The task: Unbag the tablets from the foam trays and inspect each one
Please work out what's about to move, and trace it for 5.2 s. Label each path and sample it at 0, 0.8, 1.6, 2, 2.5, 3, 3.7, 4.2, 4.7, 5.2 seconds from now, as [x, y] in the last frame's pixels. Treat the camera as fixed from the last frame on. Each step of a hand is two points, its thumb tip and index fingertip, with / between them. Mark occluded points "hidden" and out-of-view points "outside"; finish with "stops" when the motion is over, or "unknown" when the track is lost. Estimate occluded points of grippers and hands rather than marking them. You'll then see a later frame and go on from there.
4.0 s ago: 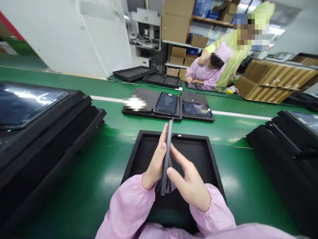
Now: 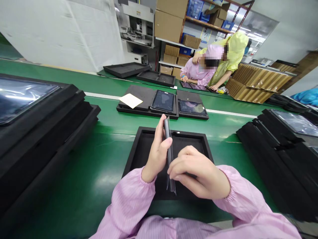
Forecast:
tablet in clear film: [170, 154] [167, 147] [169, 158] [167, 151] [166, 149] [167, 150] [168, 150] [171, 152] [172, 154] [164, 147]
left hand: [168, 135]/[164, 114] [164, 128]/[162, 112] [168, 141]/[168, 120] [166, 133]/[166, 114] [166, 132]/[166, 114] [167, 133]/[167, 114] [167, 134]/[166, 114] [170, 136]/[168, 115] [170, 137]/[169, 116] [154, 132]/[146, 117]
right hand: [175, 175]/[173, 184] [172, 149]/[172, 154] [174, 173]/[171, 180] [170, 170]/[167, 177] [170, 169]/[165, 178] [170, 173]/[165, 180] [170, 171]/[164, 179] [176, 172]/[172, 184] [171, 175]/[181, 170] [164, 188]/[170, 151]

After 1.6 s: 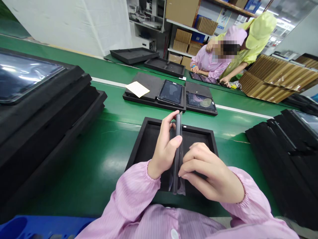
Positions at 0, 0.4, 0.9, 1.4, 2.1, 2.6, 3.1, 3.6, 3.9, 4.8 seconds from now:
tablet in clear film: [177, 153] [175, 145] [174, 144] [175, 144] [176, 145] [179, 147] [180, 150] [171, 141] [172, 131] [153, 78]
left hand: [177, 135]/[179, 113] [175, 127]/[177, 106] [175, 126]/[177, 105] [176, 127]/[177, 105] [177, 128]/[177, 106] [180, 130]/[178, 107] [179, 131]/[179, 108] [162, 124]/[154, 108] [155, 121]/[142, 106] unknown
right hand: [184, 170]/[180, 178] [179, 167]/[175, 174] [179, 166]/[173, 174] [179, 170]/[173, 176] [179, 168]/[172, 175] [185, 169]/[180, 181] [179, 171]/[191, 168] [169, 181]/[176, 146] [165, 148]/[165, 149] [158, 71]/[159, 73]

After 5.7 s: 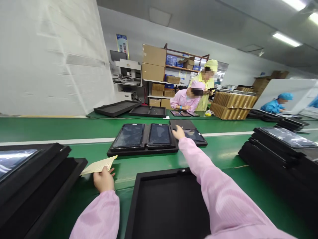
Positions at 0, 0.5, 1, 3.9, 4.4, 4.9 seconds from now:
yellow sticker sheet: [99, 165] [106, 161] [126, 155] hidden [141, 101] [149, 127]
black foam tray: [171, 206] [171, 206] [171, 206] [175, 193] [142, 125] [141, 134]
left hand: [108, 167]/[105, 167] [111, 166]/[109, 167] [123, 164]/[126, 157] unknown

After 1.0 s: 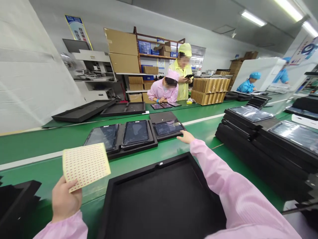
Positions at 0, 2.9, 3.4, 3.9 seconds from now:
yellow sticker sheet: [86, 166] hidden [93, 100] [119, 127]
black foam tray: [161, 202] [162, 185] [114, 127] [116, 136]
right hand: [175, 134]/[176, 132] [219, 186]/[214, 182] [149, 131]/[153, 126] [147, 130]/[149, 128]

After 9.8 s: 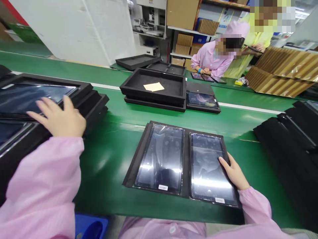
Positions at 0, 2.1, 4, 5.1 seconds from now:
black foam sheet: [185, 164] [180, 175] stops
clear plastic film: [161, 158] hidden [134, 135] [154, 167]
left hand: [80, 105]/[71, 99] [129, 213]/[122, 174] [146, 146]/[141, 129] [126, 198]/[140, 190]

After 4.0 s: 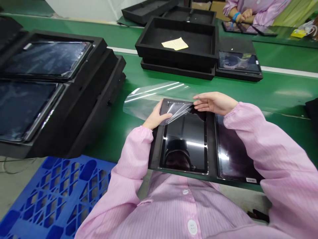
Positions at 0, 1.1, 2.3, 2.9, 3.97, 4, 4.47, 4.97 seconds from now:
black tablet with white label: [185, 138] [185, 138] [185, 138] [185, 138] [185, 138] [185, 138] [185, 138] [182, 145]
black tablet with white label: [238, 149] [238, 149] [238, 149] [238, 149] [213, 154] [207, 153] [187, 142] [190, 143]
clear plastic film: [159, 103] [183, 135] [183, 135] [183, 135] [183, 135] [183, 135] hidden hidden
clear plastic film: [238, 149] [238, 149] [225, 174] [201, 137] [205, 150] [199, 149] [183, 139] [186, 140]
left hand: [172, 115]/[164, 98] [160, 158]/[170, 153] [212, 145]/[205, 121] [214, 133]/[207, 117] [205, 124]/[203, 120] [198, 124]/[198, 121] [180, 123]/[178, 122] [193, 116]/[188, 118]
right hand: [196, 98]/[193, 99] [240, 171]/[224, 170] [288, 211]/[281, 218] [237, 106]/[236, 100] [237, 145]/[230, 134] [229, 145]/[224, 134] [200, 136]/[199, 129] [201, 136]/[202, 132]

